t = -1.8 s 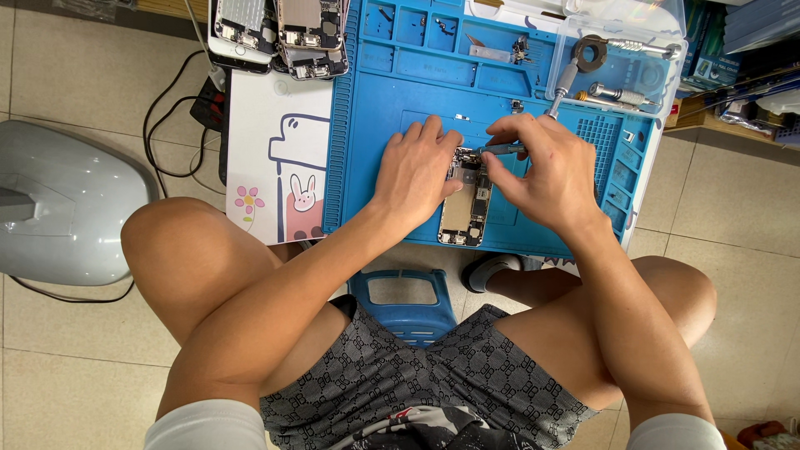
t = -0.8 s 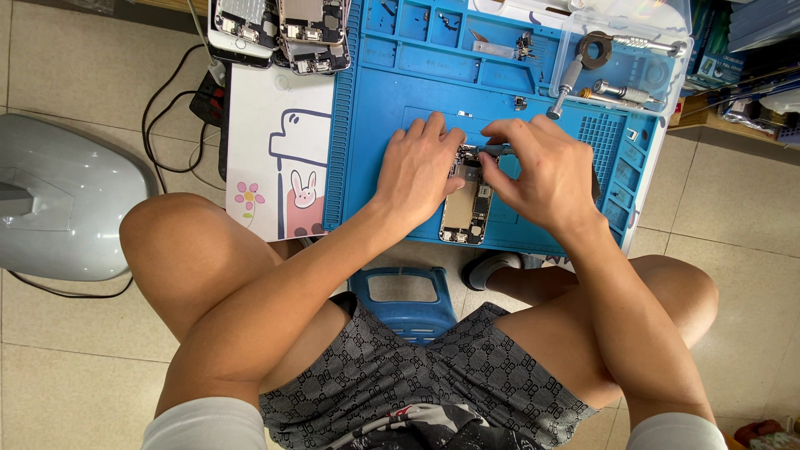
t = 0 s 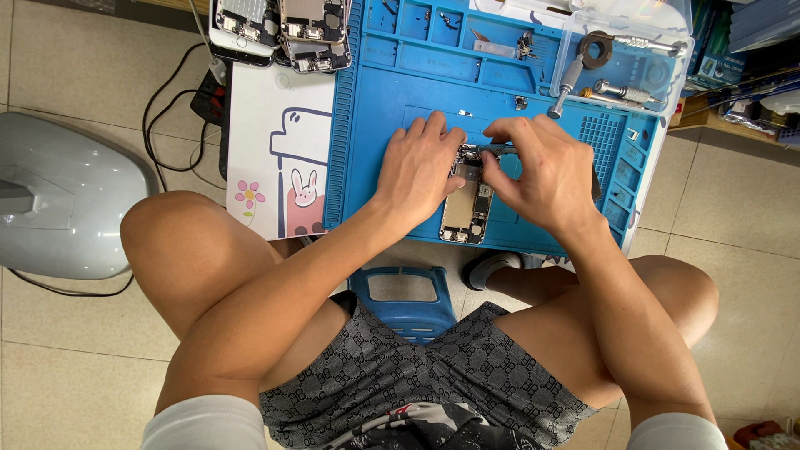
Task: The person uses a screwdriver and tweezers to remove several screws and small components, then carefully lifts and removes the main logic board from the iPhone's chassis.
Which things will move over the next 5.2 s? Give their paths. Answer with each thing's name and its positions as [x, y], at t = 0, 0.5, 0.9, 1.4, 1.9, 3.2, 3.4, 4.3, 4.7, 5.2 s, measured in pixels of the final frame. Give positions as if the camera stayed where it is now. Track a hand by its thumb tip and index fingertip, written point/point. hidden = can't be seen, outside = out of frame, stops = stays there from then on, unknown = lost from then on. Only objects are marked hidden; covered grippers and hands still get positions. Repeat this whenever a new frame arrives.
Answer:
blue precision screwdriver: [499, 149] [500, 147] [501, 146] [516, 135] [515, 135] [513, 136] [518, 135] [536, 129] [535, 127] [505, 145]
right hand: [488, 150]/[491, 135] [489, 151]/[492, 134] [492, 149]/[495, 134] [503, 131]/[508, 131] [500, 131]/[508, 133] [498, 133]/[505, 134] [500, 128]/[510, 133] [523, 123]/[532, 120] [517, 123]/[526, 123] [486, 140]/[495, 142]

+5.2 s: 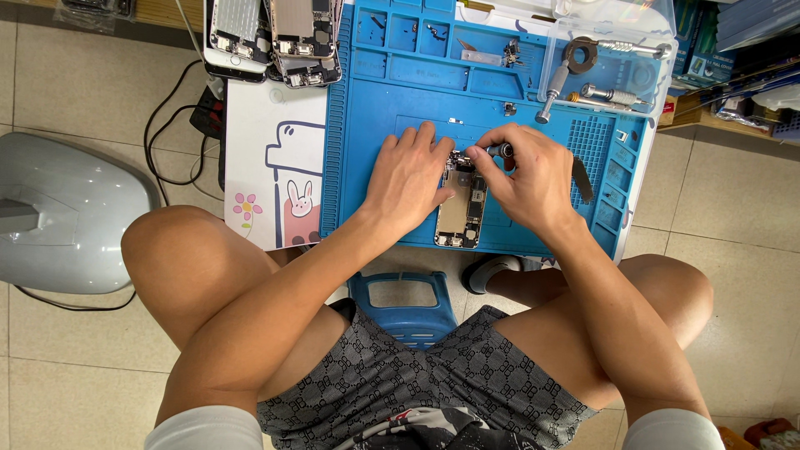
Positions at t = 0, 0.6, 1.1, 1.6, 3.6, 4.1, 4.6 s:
blue precision screwdriver: [492, 151] [487, 149] [473, 140] [475, 144] hidden hidden [583, 109]
silver precision screwdriver: [555, 87] [555, 87] [555, 87] [555, 87] [557, 85] [602, 118] [522, 125]
right hand: [474, 147]/[483, 149] [473, 148]/[482, 135] [466, 143]/[462, 122] [470, 151]/[464, 134] [547, 114]/[539, 96] [598, 114]/[593, 107] [570, 112]/[541, 118]

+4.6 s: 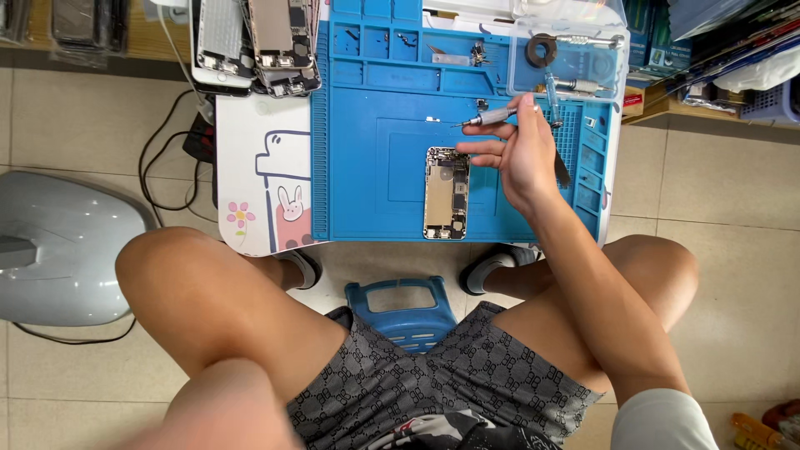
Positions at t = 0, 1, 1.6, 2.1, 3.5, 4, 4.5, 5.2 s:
silver precision screwdriver: [492, 117] [465, 131] [459, 130] [455, 134] hidden hidden hidden [455, 140]
left hand: [337, 50]/[289, 77] [436, 189]/[429, 147] stops
right hand: [534, 101]/[509, 110] [445, 145]/[465, 129] [440, 144]/[461, 127] [443, 129]/[446, 112] [445, 129]/[435, 119] [441, 130]/[437, 115] [447, 131]/[438, 115] [442, 141]/[445, 120]

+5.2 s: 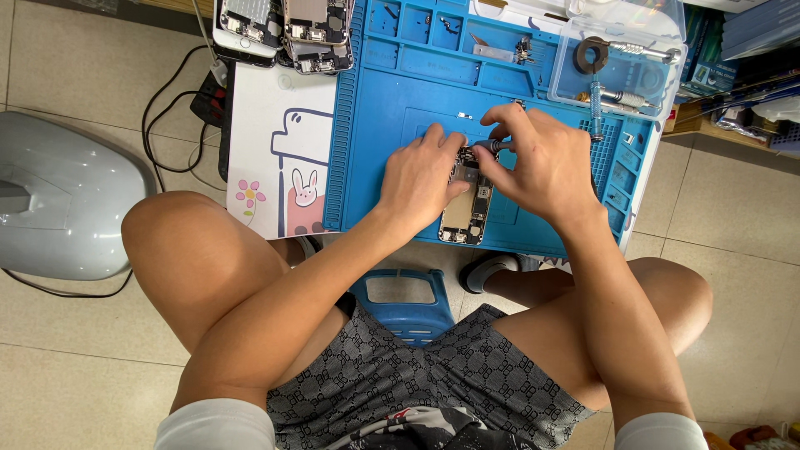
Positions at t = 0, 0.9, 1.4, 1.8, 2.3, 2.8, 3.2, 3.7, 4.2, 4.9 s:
blue precision screwdriver: [596, 110] hidden hidden hidden [620, 104] [589, 129] [527, 159] [514, 160] [511, 160] [520, 158]
silver precision screwdriver: [496, 146] [604, 74] [582, 86] [568, 90] stops
right hand: [481, 145]/[489, 124] [600, 68]/[613, 58] [578, 97]/[593, 78] [618, 96]/[622, 90] [615, 109]/[623, 96] [618, 122]/[588, 124] [501, 148]/[507, 153] [488, 152]/[494, 156] [487, 152]/[493, 155] [496, 146]/[501, 148]

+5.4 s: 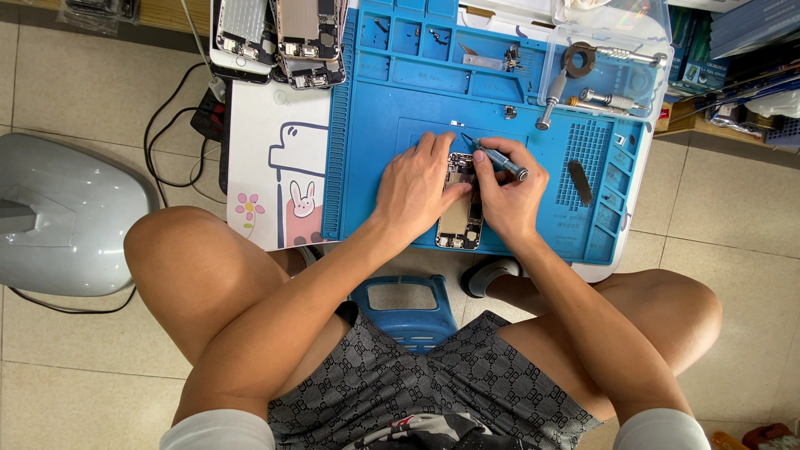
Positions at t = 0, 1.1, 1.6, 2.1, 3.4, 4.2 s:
blue precision screwdriver: [500, 160] [499, 160] [504, 162] [506, 162] [542, 171] [620, 145]
left hand: [464, 190]/[450, 141] [467, 186]/[460, 131] [469, 190]/[461, 136] [473, 188]/[455, 138] [467, 192]/[451, 138] [459, 198]/[464, 152]
right hand: [478, 153]/[482, 146] [482, 153]/[482, 146] [488, 155]/[487, 148] [490, 156]/[490, 147] [506, 151]/[510, 154] [623, 130]/[628, 133]

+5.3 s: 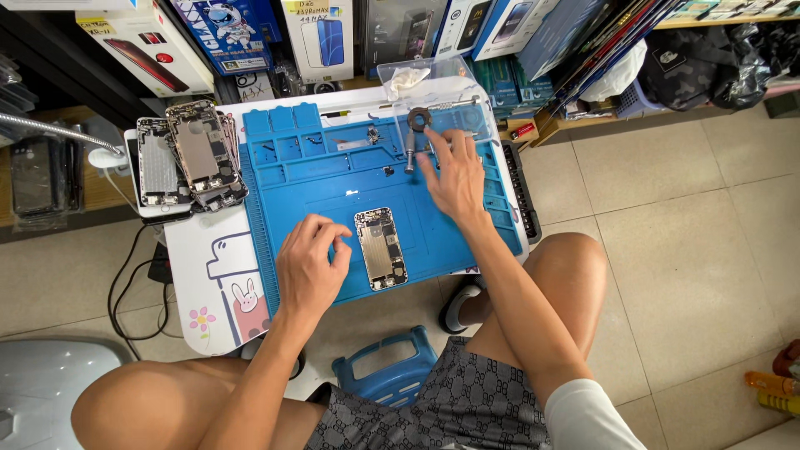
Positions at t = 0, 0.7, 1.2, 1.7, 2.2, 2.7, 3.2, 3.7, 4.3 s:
left hand: [333, 240]/[348, 242] [326, 246]/[345, 274] [340, 243]/[361, 245] [333, 230]/[354, 269] [338, 228]/[352, 214] [398, 305]/[404, 284] [442, 297]/[451, 326] [408, 279]/[413, 259] [399, 264]/[401, 239]
right hand: [422, 154]/[428, 138] [482, 185]/[461, 203] [457, 176]/[445, 224] [451, 182]/[421, 202] [441, 206]/[446, 209] [411, 216]/[372, 233] [390, 246]/[373, 290] [382, 243]/[359, 252] [464, 226]/[452, 217]

